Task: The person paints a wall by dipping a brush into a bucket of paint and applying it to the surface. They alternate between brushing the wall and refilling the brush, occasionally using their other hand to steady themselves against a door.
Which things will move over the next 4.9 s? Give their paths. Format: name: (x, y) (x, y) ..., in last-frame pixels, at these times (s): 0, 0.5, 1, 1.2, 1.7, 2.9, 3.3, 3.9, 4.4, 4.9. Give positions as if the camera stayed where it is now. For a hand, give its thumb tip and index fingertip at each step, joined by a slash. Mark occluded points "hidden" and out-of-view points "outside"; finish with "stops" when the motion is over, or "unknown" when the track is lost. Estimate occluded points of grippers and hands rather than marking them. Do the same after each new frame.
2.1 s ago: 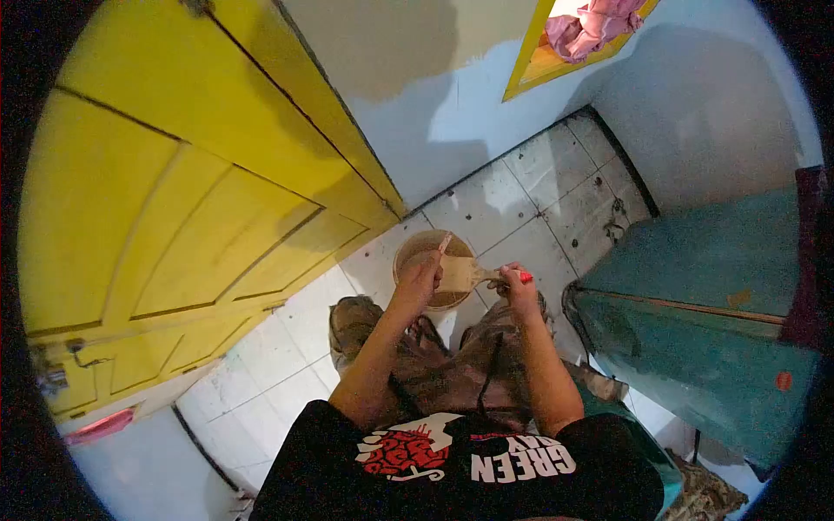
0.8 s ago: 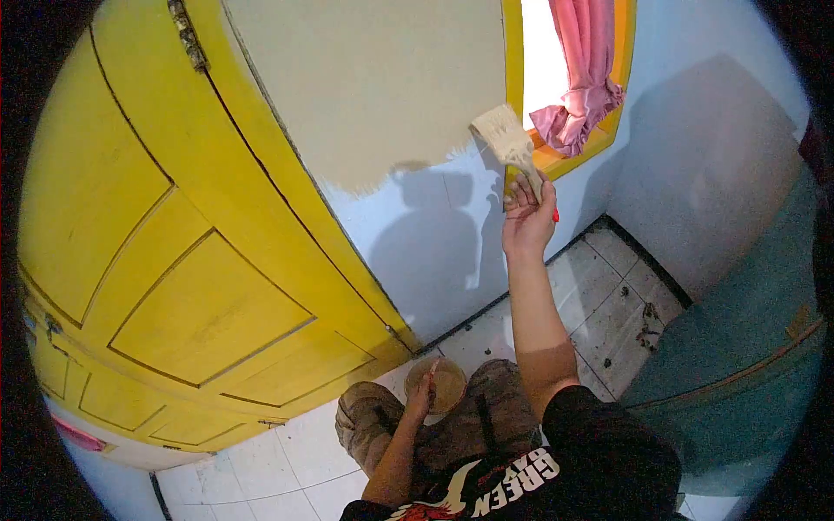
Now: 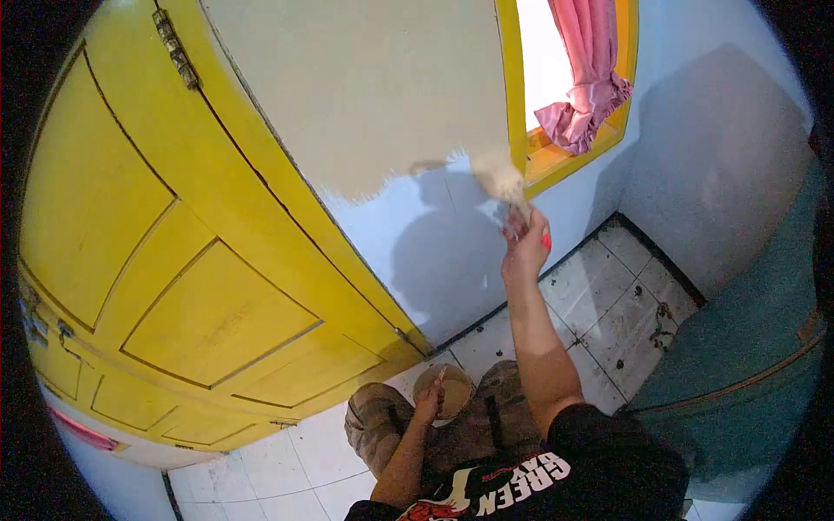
paintbrush with red-tipped handle: (513, 194) (521, 174) (517, 211) (529, 244) (543, 144) (509, 243) (490, 204) (485, 165) (516, 251) (508, 168)
left hand: (438, 378)/(444, 381) (444, 383)/(448, 378) (445, 383)/(448, 397) (445, 383)/(448, 376) (446, 383)/(445, 397) (453, 386)/(447, 390) (453, 385)/(452, 385) (450, 385)/(451, 390) (452, 385)/(453, 392) (454, 385)/(453, 383)
right hand: (539, 212)/(528, 205) (546, 175)/(535, 179) (542, 223)/(533, 220) (550, 248)/(543, 246) (574, 160)/(561, 154) (532, 250)/(526, 249) (516, 218)/(511, 216) (517, 179)/(507, 175) (536, 255)/(531, 253) (540, 181)/(530, 176)

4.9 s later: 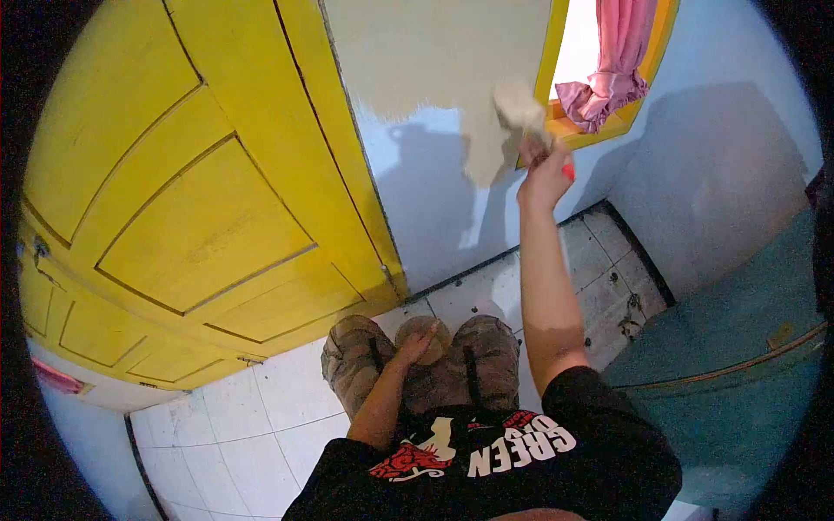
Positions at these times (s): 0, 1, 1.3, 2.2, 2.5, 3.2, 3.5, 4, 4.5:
paintbrush with red-tipped handle: (534, 122) (481, 184) (491, 95) (472, 133) (474, 225) (449, 196) (450, 144) (449, 202) (457, 184)
left hand: (433, 331)/(430, 330) (428, 337)/(426, 343) stops
right hand: (561, 140)/(552, 135) (506, 193)/(498, 188) (523, 125)/(515, 117) (506, 148)/(498, 143) (492, 230)/(488, 229) (471, 209)/(469, 204) (479, 167)/(474, 159) (464, 204)/(462, 198) (474, 193)/(472, 190)

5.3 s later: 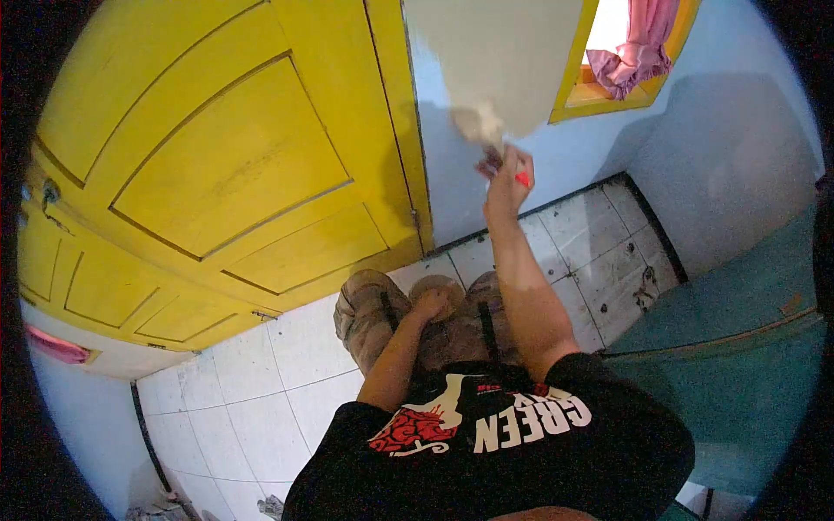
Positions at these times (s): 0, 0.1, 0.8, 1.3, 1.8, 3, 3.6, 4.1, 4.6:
paintbrush with red-tipped handle: (494, 139) (495, 169) (459, 53) (465, 107) (451, 66) (468, 145) (460, 112) outside (489, 205)
right hand: (509, 148)/(505, 148) (513, 173)/(509, 171) (459, 74)/(469, 69) (470, 129)/(475, 126) (456, 90)/(461, 82) (475, 149)/(477, 161) (473, 120)/(474, 125) outside/(494, 4) (502, 208)/(502, 216)

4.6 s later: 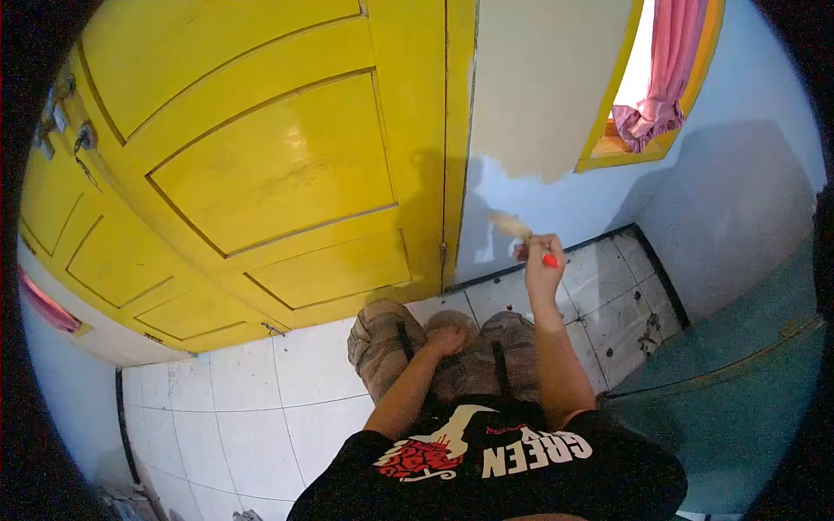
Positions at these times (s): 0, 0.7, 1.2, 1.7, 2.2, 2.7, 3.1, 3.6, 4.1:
paintbrush with red-tipped handle: (524, 234) (500, 178) (506, 150) (507, 150) (502, 217) (533, 161) (524, 208) (519, 197) (514, 167)
right hand: (535, 238)/(534, 246) (499, 195)/(501, 193) (509, 154)/(511, 155) (511, 154)/(512, 156) (502, 222)/(503, 225) (539, 169)/(541, 172) (525, 210)/(527, 213) (522, 205)/(522, 211) (520, 174)/(516, 177)

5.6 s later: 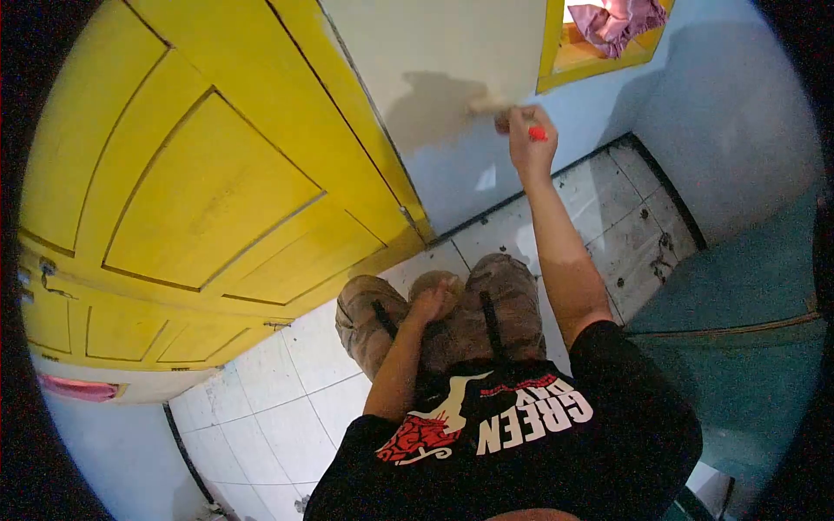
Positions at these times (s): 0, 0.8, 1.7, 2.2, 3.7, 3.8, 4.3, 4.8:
paintbrush with red-tipped handle: (506, 111) (538, 99) (545, 132) (542, 135) (544, 124) (537, 151) (551, 91) (509, 173)
right hand: (513, 112)/(513, 119) (549, 99)/(546, 106) (558, 144)/(557, 142) (555, 147)/(555, 146) (561, 134)/(560, 134) (551, 157)/(550, 158) (567, 105)/(567, 109) (521, 179)/(523, 181)

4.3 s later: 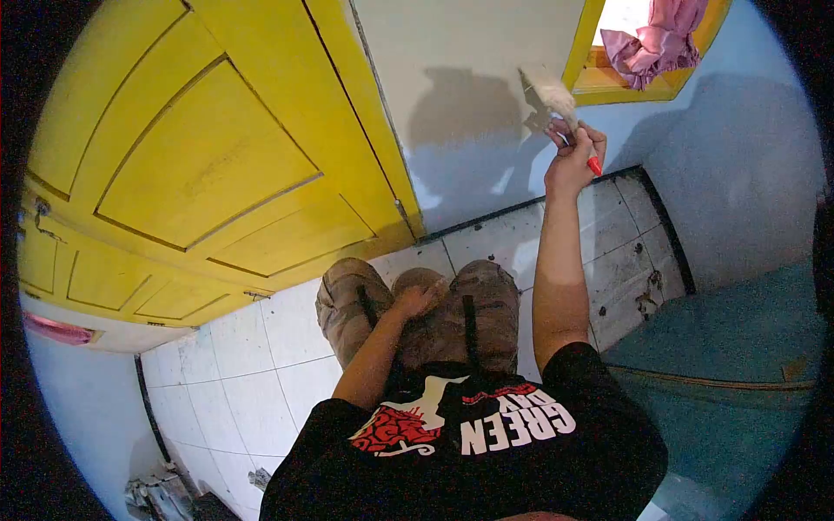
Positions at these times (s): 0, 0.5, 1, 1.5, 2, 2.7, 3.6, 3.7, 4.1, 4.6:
paintbrush with red-tipped handle: (566, 112) (509, 185) (485, 137) (458, 144) (438, 207) (431, 178) (429, 210) (437, 203) (415, 86) (444, 198)
small bucket of beige paint: (420, 290) (417, 291) (417, 289) (414, 292) (408, 296) stops
left hand: (433, 286)/(432, 285) (436, 287)/(431, 293) (437, 286)/(432, 291) (436, 288)/(427, 294) (428, 293)/(421, 299) (426, 294)/(422, 296) stops
right hand: (579, 129)/(578, 132) (520, 193)/(521, 195) (496, 154)/(501, 156) (472, 148)/(477, 147) (447, 214)/(450, 213) (435, 201)/(442, 192) (434, 215)/(439, 218) (440, 207)/(444, 214) (432, 115)/(438, 113) (448, 204)/(453, 206)

